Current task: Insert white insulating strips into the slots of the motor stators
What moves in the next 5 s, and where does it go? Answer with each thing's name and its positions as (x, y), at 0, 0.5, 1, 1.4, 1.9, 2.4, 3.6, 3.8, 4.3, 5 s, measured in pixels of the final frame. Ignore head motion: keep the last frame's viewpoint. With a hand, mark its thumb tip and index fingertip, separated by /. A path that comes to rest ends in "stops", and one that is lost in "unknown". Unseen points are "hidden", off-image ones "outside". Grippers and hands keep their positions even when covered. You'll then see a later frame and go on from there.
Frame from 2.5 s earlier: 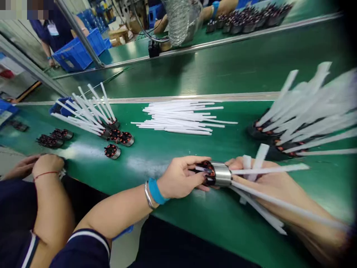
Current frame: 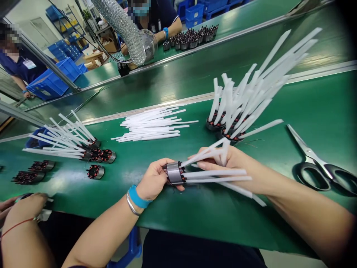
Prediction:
steel motor stator with copper windings: (175, 173) (182, 174) (197, 176) (200, 177) (198, 180) (168, 177) (229, 144) stops
steel motor stator with copper windings: (95, 172) (95, 172) (95, 172) (95, 172) (95, 172) (95, 172) (95, 176) (106, 184) (170, 155) (172, 163)
small bunch of white insulating strips: (223, 160) (211, 162) (203, 163) (198, 162) (202, 164) (212, 164) (192, 182) (179, 170) (201, 159) (190, 168)
left hand: (183, 173)/(180, 168) (181, 176)/(185, 163) (183, 182)/(187, 164) (180, 184)/(186, 171) (181, 185)/(183, 175) (179, 177)/(175, 171) (100, 182)/(95, 177) (112, 185)/(111, 185) (168, 149)/(169, 150) (179, 164)/(174, 153)
right hand: (197, 168)/(193, 170) (186, 174)/(187, 170) (184, 179)/(192, 172) (180, 180)/(189, 174) (181, 178)/(204, 184) (188, 192)/(180, 160) (184, 188)/(187, 184) (169, 174)/(178, 181) (189, 155)/(194, 164) (185, 162)/(189, 172)

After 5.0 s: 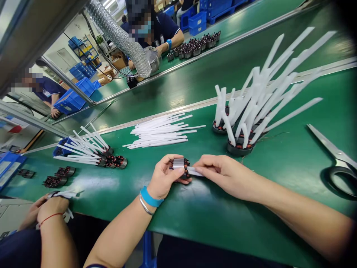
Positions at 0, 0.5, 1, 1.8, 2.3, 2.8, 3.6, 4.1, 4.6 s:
steel motor stator with copper windings: (180, 167) (188, 171) (192, 177) (186, 181) (185, 174) (185, 173) (194, 174) (186, 171) (189, 180)
small bunch of white insulating strips: (198, 172) (207, 165) (205, 167) (210, 169) (212, 160) (211, 173) (206, 168) hidden hidden
left hand: (186, 168)/(183, 158) (195, 184)/(189, 158) (189, 176)/(192, 168) (193, 182)/(187, 175) (192, 175)/(193, 166) (187, 168)/(189, 166) (196, 180)/(193, 163) (184, 171)/(187, 163) (189, 175)/(184, 176)
right hand: (192, 167)/(198, 177) (190, 171)/(199, 171) (187, 177)/(196, 175) (189, 174)/(202, 180) (207, 145)/(201, 154) (196, 171)/(190, 170) (190, 171)/(201, 172) (190, 173)/(201, 172) (187, 178)/(200, 182)

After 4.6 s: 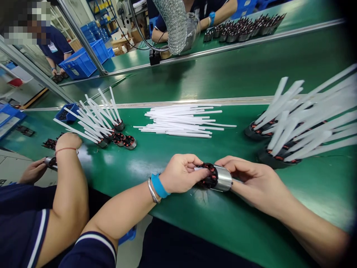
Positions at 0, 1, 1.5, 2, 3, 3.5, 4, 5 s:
steel motor stator with copper windings: (218, 178) (221, 199) (223, 206) (219, 195) (203, 174) (209, 188) (211, 201) (205, 184)
large bunch of white insulating strips: hidden hidden (181, 132) (193, 132) (287, 160) (257, 158) (211, 154) (269, 188)
left hand: (221, 174)/(205, 171) (216, 195)/(217, 188) (218, 201)/(218, 197) (214, 192)/(214, 185) (218, 187)/(213, 170) (223, 190)/(217, 178) (217, 201)/(223, 191) (211, 186)/(213, 175)
right hand: (213, 175)/(223, 182) (212, 162)/(213, 166) (177, 141)/(180, 134) (189, 141)/(194, 140) (269, 148)/(253, 158) (231, 152)/(229, 146) (210, 161)/(206, 146) (266, 191)/(254, 193)

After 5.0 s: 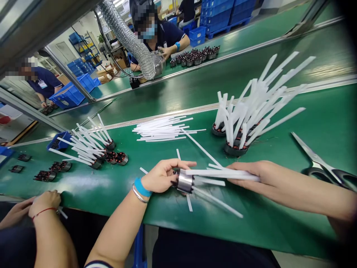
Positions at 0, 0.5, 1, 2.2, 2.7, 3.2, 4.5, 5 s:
steel motor stator with copper windings: (185, 182) (182, 161) (138, 144) (182, 171) (186, 170) (194, 176) (201, 185) (200, 184)
large bunch of white insulating strips: (231, 174) (208, 170) (189, 167) hidden (283, 152) (235, 166) hidden hidden
left hand: (188, 182)/(190, 173) (186, 160)/(193, 157) (142, 143)/(151, 138) (184, 176)/(190, 163) (180, 175)/(192, 160) (194, 176)/(196, 162) (194, 186)/(198, 176) (193, 184)/(198, 174)

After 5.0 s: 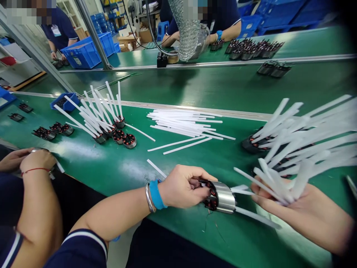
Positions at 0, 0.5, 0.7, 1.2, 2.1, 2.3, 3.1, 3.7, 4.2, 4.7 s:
steel motor stator with copper windings: (220, 197) (213, 187) (212, 184) (221, 188) (224, 202) (224, 201) (217, 188) (213, 191) (228, 198) (223, 198)
large bunch of white insulating strips: hidden outside (280, 184) (283, 192) (253, 193) (258, 193) (303, 177) (354, 201) (265, 191) (249, 189)
left hand: (211, 194)/(219, 184) (216, 193)/(219, 178) (218, 191)/(217, 178) (224, 193)/(225, 174) (218, 197)/(217, 191) (219, 198)/(220, 190) (230, 198)/(227, 182) (230, 196)/(223, 184) (234, 200)/(228, 184) (214, 193)/(215, 191)

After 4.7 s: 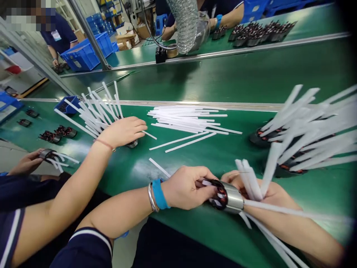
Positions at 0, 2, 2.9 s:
steel motor stator with copper windings: (228, 197) (193, 177) (212, 178)
large bunch of white insulating strips: (255, 186) (243, 155) (315, 179)
left hand: (218, 192)/(220, 189) (201, 182)/(204, 157) (207, 186)/(220, 167)
right hand: (224, 195)/(236, 199) (212, 169)/(217, 170) (267, 185)/(266, 190)

